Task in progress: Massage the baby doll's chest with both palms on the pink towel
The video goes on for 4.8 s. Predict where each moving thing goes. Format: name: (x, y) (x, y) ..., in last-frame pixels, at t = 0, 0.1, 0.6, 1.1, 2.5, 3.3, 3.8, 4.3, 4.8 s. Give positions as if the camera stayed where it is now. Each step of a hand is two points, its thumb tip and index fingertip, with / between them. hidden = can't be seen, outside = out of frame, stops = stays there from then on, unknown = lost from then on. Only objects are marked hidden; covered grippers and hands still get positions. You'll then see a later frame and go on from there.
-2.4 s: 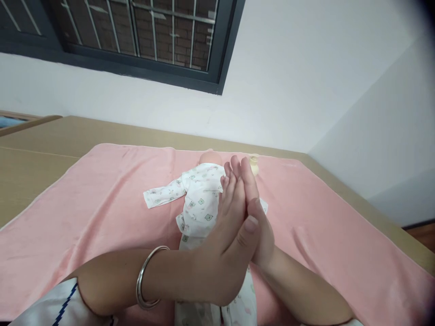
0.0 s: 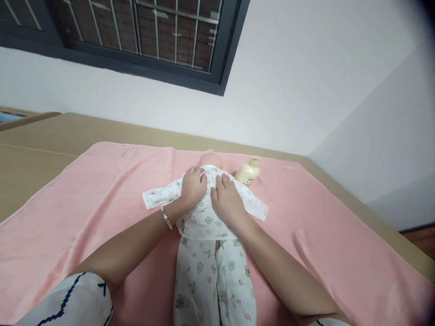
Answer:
left hand: (202, 174)/(205, 170) (200, 173)/(204, 170) (211, 179)/(209, 177) (212, 183)/(209, 175) (215, 185)/(208, 177) (212, 180)/(211, 172) stops
right hand: (213, 186)/(215, 175) (210, 190)/(206, 176) (217, 179)/(218, 172) stops

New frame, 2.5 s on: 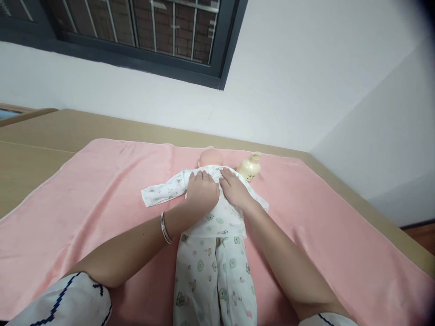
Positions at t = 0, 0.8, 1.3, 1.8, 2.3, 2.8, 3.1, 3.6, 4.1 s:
left hand: (216, 182)/(209, 174) (213, 177)/(212, 169) (211, 175)/(210, 167) (211, 175)/(210, 167) (211, 175)/(210, 167) (211, 176)/(209, 168) (213, 179)/(211, 170) (207, 172)/(209, 167) (210, 156)/(215, 155)
right hand: (221, 177)/(218, 171) (219, 176)/(216, 168) (219, 177)/(217, 169) (219, 177)/(216, 169) (219, 177)/(216, 169) (217, 177)/(215, 168) (218, 176)/(217, 168) (219, 178)/(215, 167) (213, 182)/(209, 173)

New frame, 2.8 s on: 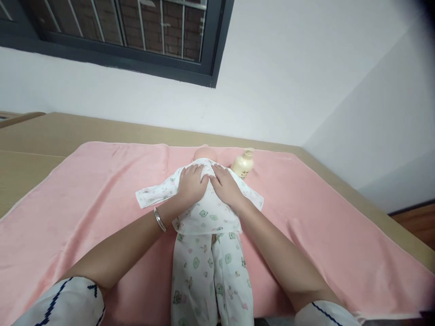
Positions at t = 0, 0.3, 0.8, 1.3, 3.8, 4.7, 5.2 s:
left hand: (205, 173)/(204, 165) (207, 177)/(205, 168) (201, 170)/(203, 165) (203, 154)/(208, 152) unknown
right hand: (211, 174)/(209, 165) (212, 173)/(211, 165) (213, 174)/(209, 164) (208, 179)/(203, 171) (246, 206)/(243, 157) (170, 287)/(207, 188) unknown

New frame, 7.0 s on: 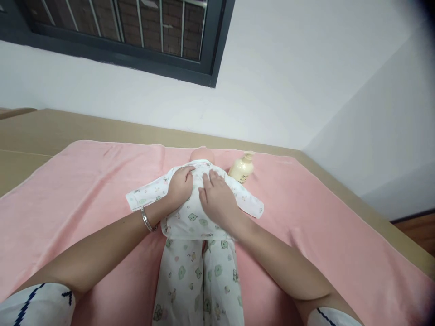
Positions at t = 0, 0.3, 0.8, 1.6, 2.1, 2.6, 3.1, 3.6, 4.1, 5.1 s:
left hand: (189, 172)/(197, 167) (196, 176)/(198, 169) (199, 180)/(200, 171) (200, 181)/(203, 173) (199, 177)/(200, 168) (200, 177)/(202, 173) (201, 180)/(198, 170) (201, 177)/(199, 171) (201, 183)/(201, 168) (200, 182)/(200, 171)
right hand: (201, 185)/(203, 171) (206, 176)/(210, 166) (206, 178)/(208, 170) (207, 177)/(207, 171) (205, 177)/(209, 167) (205, 183)/(205, 172) (207, 177)/(205, 170) (205, 175)/(206, 167) (208, 180)/(205, 171) (209, 179)/(203, 169)

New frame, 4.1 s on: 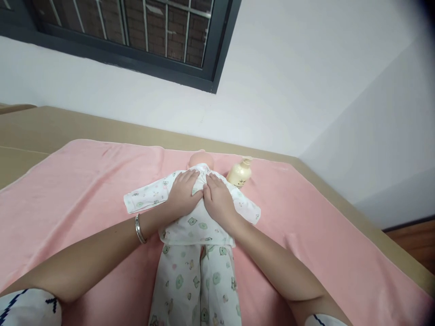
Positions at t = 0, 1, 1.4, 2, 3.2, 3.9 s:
baby doll in white patterned pajamas: (198, 229) (199, 231) (198, 230) (198, 228) (199, 230) (215, 237)
left hand: (199, 187)/(200, 172) (199, 186)/(199, 174) (196, 181)/(198, 174) (198, 179)/(198, 170) (194, 179)/(197, 172) (215, 162)/(220, 162)
right hand: (206, 184)/(204, 175) (207, 182)/(202, 173) (204, 185)/(201, 176) (204, 182)/(202, 172) (200, 187)/(199, 173) (226, 175)/(223, 159)

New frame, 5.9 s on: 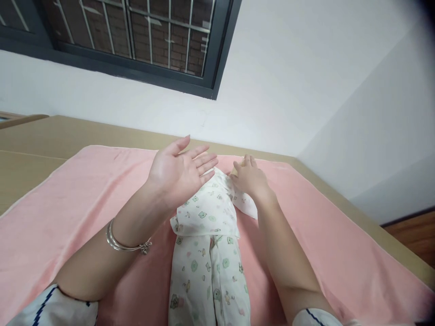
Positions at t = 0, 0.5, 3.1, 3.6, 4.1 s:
left hand: (195, 138)/(208, 144) (196, 146)/(218, 150) unknown
right hand: (232, 172)/(236, 162) (184, 206)/(203, 161) unknown

